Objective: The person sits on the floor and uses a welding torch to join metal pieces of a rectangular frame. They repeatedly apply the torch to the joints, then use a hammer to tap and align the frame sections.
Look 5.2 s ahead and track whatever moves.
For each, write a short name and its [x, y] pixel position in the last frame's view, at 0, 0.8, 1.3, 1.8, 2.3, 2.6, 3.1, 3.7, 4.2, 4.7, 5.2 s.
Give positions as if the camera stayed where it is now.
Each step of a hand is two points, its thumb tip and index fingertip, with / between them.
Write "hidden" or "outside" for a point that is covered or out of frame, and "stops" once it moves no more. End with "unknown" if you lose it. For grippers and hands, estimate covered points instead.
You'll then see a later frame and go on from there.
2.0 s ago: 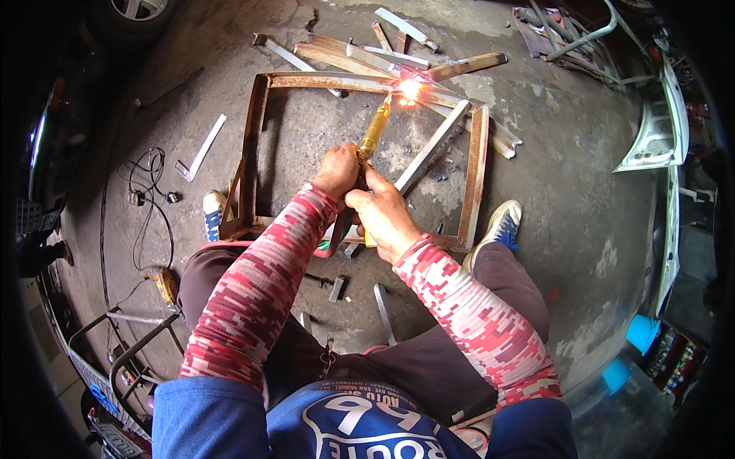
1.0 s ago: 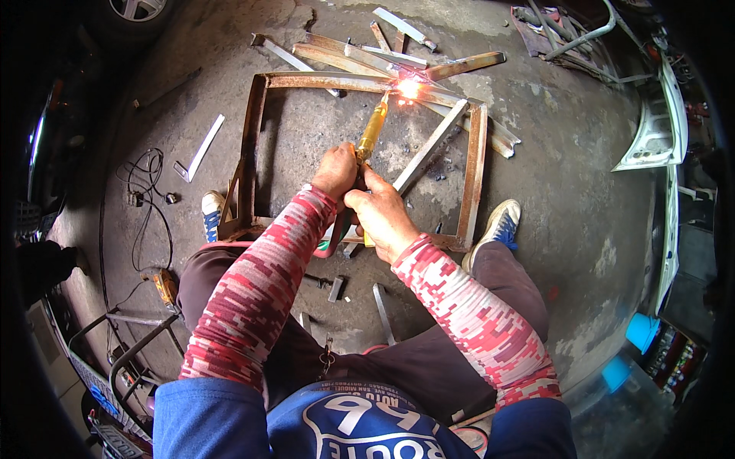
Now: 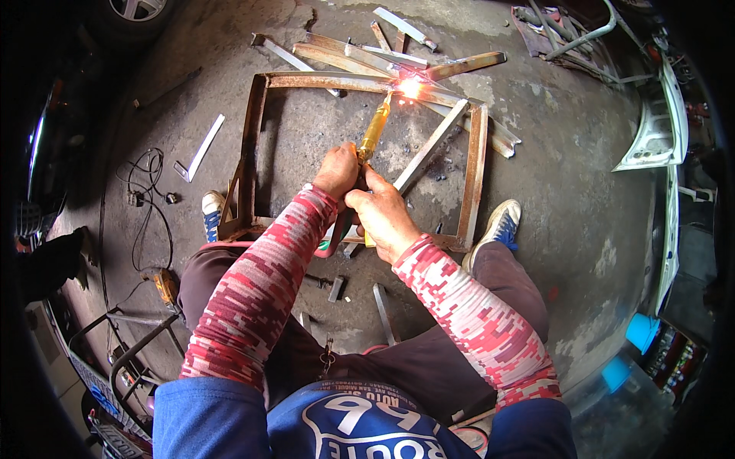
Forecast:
brass gas torch: [373, 132] [374, 132] [374, 133] [374, 133] [375, 132] [376, 131] [375, 133] [368, 133] [371, 173] [435, 292] [414, 258]
left hand: [351, 150]/[354, 159] [353, 152]/[353, 160] [355, 157]/[351, 159] [354, 156]/[352, 159] [354, 158]/[352, 158] [357, 157]/[354, 158] [356, 158]/[353, 158] [347, 148]/[356, 158] [325, 221]/[337, 219] [324, 254]/[322, 256] [299, 272]/[298, 268]
right hand: [350, 196]/[353, 162] [350, 196]/[354, 162] [350, 196]/[353, 162] [351, 196]/[356, 161] [352, 196]/[357, 162] [353, 195]/[358, 161] [352, 196]/[357, 162] [347, 199]/[348, 171] [369, 188]/[355, 202] [404, 292]/[402, 312] [362, 301]/[368, 312]

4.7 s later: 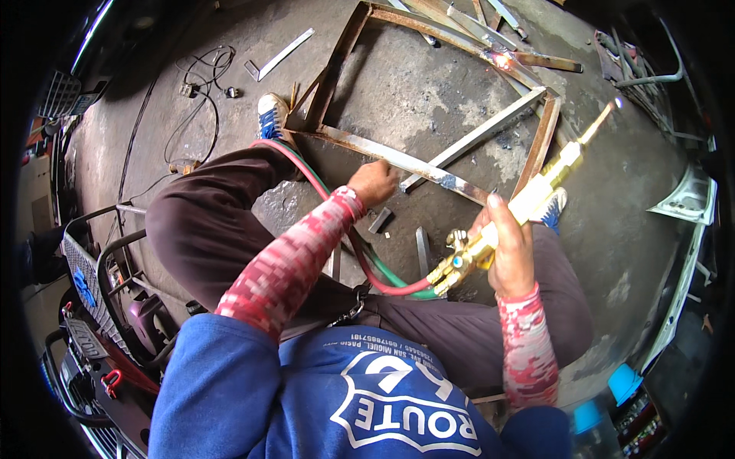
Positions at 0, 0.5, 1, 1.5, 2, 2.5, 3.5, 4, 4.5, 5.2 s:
brass gas torch: [525, 204] [494, 184] [542, 184] [619, 202] [642, 219] [642, 209] [645, 215] [642, 206] [644, 215] [644, 214]
dark-handled hammer: [373, 197] [382, 194] [392, 190] [458, 72] [473, 61] [495, 70] [514, 61] [506, 47] [527, 65] [510, 53]
rusty rectangular metal frame: [420, 108] [420, 108] [420, 108] [420, 108] [420, 108] [420, 108] [446, 104] [446, 103] [450, 98] [442, 96]
left hand: [390, 172]/[384, 177] [345, 197]/[344, 193] [376, 184]/[370, 177] [465, 88]/[468, 92] [483, 77]/[488, 84] [506, 91]/[507, 91] [502, 78]/[492, 74] [489, 62]/[480, 57] [510, 69]/[507, 63] [493, 56]/[502, 48]
right hand: [496, 196]/[484, 221] [439, 208]/[438, 224] [507, 188]/[499, 211] [595, 197]/[583, 218] [617, 212]/[604, 229] [618, 204]/[609, 225] [620, 208]/[614, 226] [622, 200]/[614, 218] [621, 208]/[615, 225] [624, 208]/[616, 223]

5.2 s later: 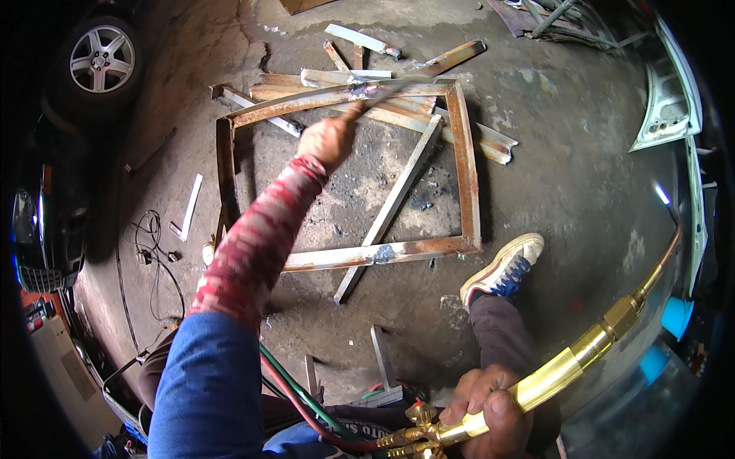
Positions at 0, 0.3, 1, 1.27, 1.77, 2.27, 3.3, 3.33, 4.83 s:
brass gas torch: [557, 373] [554, 382] [483, 421] [479, 391] [447, 389] [515, 383] [458, 379] [452, 385] [322, 258]
dark-handled hammer: [371, 103] [339, 130] [383, 249] [376, 264] [357, 308] [347, 235] [276, 260] [262, 262] hidden
rusty rectangular metal frame: [347, 172] [346, 168] [345, 173] [343, 171] [339, 205] [340, 229] stops
left hand: [349, 125]/[356, 106] [329, 150]/[326, 159] [367, 271]/[365, 266] [364, 279]/[362, 272] [340, 328]/[339, 319] [356, 259]/[362, 257] [278, 273]/[285, 278] [263, 279]/[270, 284] [298, 310]/[293, 297]
right hand: [494, 397]/[481, 414] [494, 397]/[474, 414] [451, 413]/[439, 419] [442, 387]/[429, 395] [409, 392]/[403, 395] [468, 387]/[451, 400] [428, 372]/[417, 389] [428, 375]/[414, 393] [303, 259]/[312, 284]

